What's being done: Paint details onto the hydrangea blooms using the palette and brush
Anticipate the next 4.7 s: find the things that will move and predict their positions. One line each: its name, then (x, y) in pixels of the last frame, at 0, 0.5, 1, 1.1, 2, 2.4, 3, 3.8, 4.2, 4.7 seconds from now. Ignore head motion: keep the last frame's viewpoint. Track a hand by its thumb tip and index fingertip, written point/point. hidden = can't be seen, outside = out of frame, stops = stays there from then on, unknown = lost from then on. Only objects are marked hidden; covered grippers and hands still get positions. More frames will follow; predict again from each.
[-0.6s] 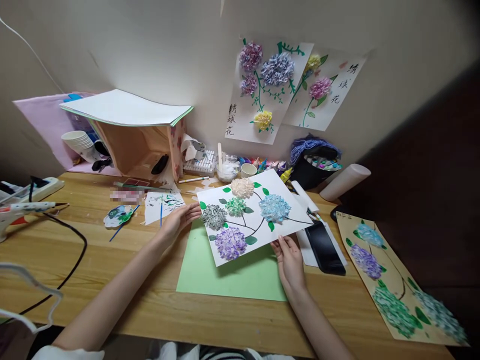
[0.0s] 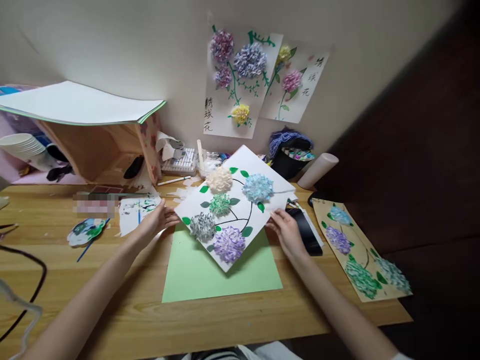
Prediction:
white paper hydrangea artwork: (234, 206) (234, 215) (228, 227) (229, 227) (231, 234) stops
small flower-shaped paint palette: (86, 232) (86, 232) (86, 232) (86, 232) (88, 233) (93, 233) (126, 219) (204, 192) (204, 192) (183, 179)
thin blue paintbrush: (139, 217) (139, 217) (139, 217) (139, 217) (139, 217) (139, 233) (178, 190) (233, 175) (231, 175) (237, 167)
left hand: (169, 197)/(179, 210) (180, 184)/(187, 193) (188, 225)/(187, 230) (188, 226)/(189, 227) (110, 231)/(75, 217) (110, 238)/(81, 229) (137, 231)/(123, 209) (210, 206)/(206, 179) (210, 207)/(208, 179) (190, 191)/(181, 167)
right hand: (269, 212)/(270, 215) (234, 181)/(237, 180) (207, 197)/(206, 196) (205, 197)/(204, 196) (151, 220)/(157, 221) (139, 242)/(146, 241) (183, 194)/(177, 192) (236, 176)/(229, 182) (232, 178)/(226, 183) (239, 169)/(231, 170)

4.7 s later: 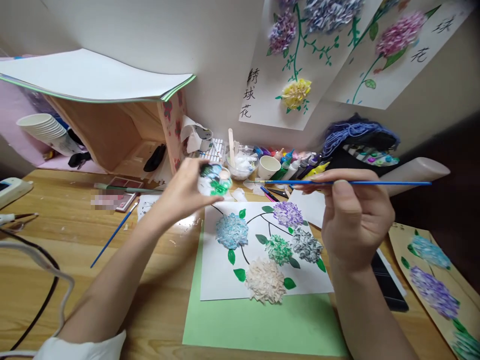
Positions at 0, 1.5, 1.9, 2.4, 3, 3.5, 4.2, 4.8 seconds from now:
small flower-shaped paint palette: (215, 181) (177, 163) (177, 163) (177, 164) (177, 163) (176, 163) (178, 164) (211, 203)
thin blue paintbrush: (341, 183) (235, 208) (235, 208) (235, 208) (235, 208) (234, 208) (235, 208) (275, 203)
left hand: (222, 198)/(211, 164) (195, 178)/(177, 148) (194, 179)/(178, 149) (196, 178)/(178, 149) (195, 178)/(180, 148) (195, 178)/(177, 147) (197, 179)/(181, 149) (211, 220)/(221, 188)
right hand: (326, 182)/(309, 183) (236, 209)/(229, 213) (237, 209)/(229, 212) (235, 209)/(227, 213) (236, 209)/(229, 213) (235, 209)/(228, 213) (235, 209)/(228, 213) (278, 197)/(262, 207)

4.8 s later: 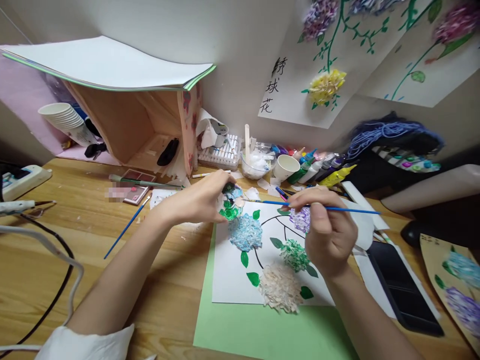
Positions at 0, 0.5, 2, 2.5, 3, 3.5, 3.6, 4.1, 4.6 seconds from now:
small flower-shaped paint palette: (229, 202) (236, 206) (199, 181) (199, 181) (198, 180) (198, 180) (198, 180) (203, 183) (229, 199)
thin blue paintbrush: (309, 207) (297, 221) (257, 208) (255, 210) (256, 209) (254, 210) (254, 210) (261, 207) (293, 209)
left hand: (227, 220)/(239, 186) (231, 226)/(246, 191) (205, 200)/(203, 164) (204, 201)/(202, 164) (203, 200)/(201, 166) (202, 200)/(200, 166) (202, 200)/(200, 166) (208, 203)/(207, 169) (227, 218)/(235, 184)
right hand: (313, 201)/(292, 211) (290, 219)/(276, 228) (258, 209)/(252, 213) (257, 210)/(250, 215) (257, 210)/(250, 214) (257, 209)/(250, 214) (258, 209)/(251, 214) (266, 206)/(256, 209) (293, 206)/(275, 210)

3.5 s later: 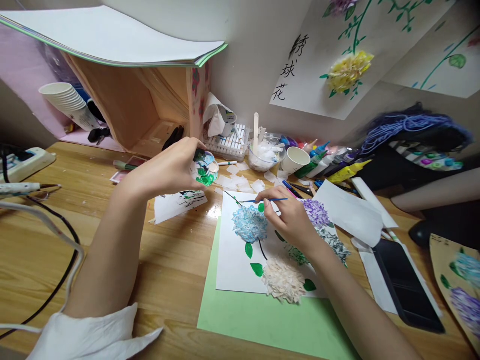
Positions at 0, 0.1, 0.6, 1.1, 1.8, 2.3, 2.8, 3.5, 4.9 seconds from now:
small flower-shaped paint palette: (205, 168) (205, 168) (209, 171) (236, 189) (229, 182) (225, 177) stops
thin blue paintbrush: (263, 201) (262, 201) (270, 198) (308, 200) (315, 196) (269, 197) stops
left hand: (209, 189)/(207, 154) (209, 189)/(207, 154) (215, 192)/(214, 158) (233, 208)/(243, 174) (229, 201)/(237, 167) (228, 197)/(231, 165) stops
right hand: (265, 200)/(258, 205) (266, 200)/(258, 206) (275, 198)/(265, 200) (308, 198)/(288, 201) (312, 191)/(294, 198) (270, 194)/(263, 200) (272, 193)/(263, 201) stops

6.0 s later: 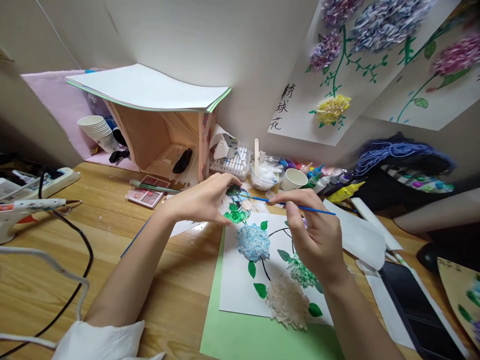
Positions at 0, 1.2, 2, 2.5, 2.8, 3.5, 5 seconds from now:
small flower-shaped paint palette: (235, 205) (209, 188) (210, 188) (209, 187) (210, 188) (210, 188) (221, 201)
thin blue paintbrush: (287, 204) (251, 209) (251, 210) (251, 210) (251, 210) (252, 209) (281, 201)
left hand: (233, 225)/(244, 188) (213, 205)/(212, 174) (213, 206)/(213, 174) (213, 206)/(212, 174) (213, 205)/(213, 173) (213, 205)/(212, 173) (221, 216)/(227, 186)
right hand: (289, 205)/(273, 205) (253, 209)/(246, 214) (253, 209)/(246, 214) (253, 209)/(247, 214) (253, 209)/(247, 213) (254, 209)/(248, 213) (285, 199)/(270, 202)

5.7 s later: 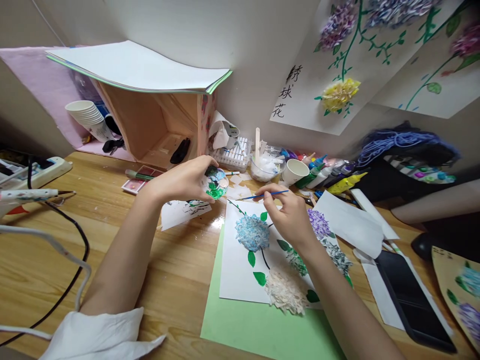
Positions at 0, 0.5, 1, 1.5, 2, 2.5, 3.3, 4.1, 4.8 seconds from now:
small flower-shaped paint palette: (215, 184) (215, 184) (215, 184) (216, 184) (216, 184) (216, 184) (228, 164) (288, 249) (208, 204)
thin blue paintbrush: (263, 196) (258, 199) (257, 200) (256, 200) (257, 200) (257, 199) outside outside outside
left hand: (217, 202)/(219, 169) (218, 203)/(220, 170) (220, 203)/(220, 170) (218, 203)/(220, 170) (217, 203)/(219, 170) (218, 203)/(220, 170) (239, 186)/(227, 148) (288, 283)/(306, 221) (224, 213)/(201, 189)
right hand: (265, 193)/(256, 197) (260, 198)/(251, 202) (258, 199)/(250, 204) (259, 200)/(250, 205) (259, 199)/(250, 204) (259, 198)/(250, 203) outside (469, 291)/(421, 283) outside/(463, 221)

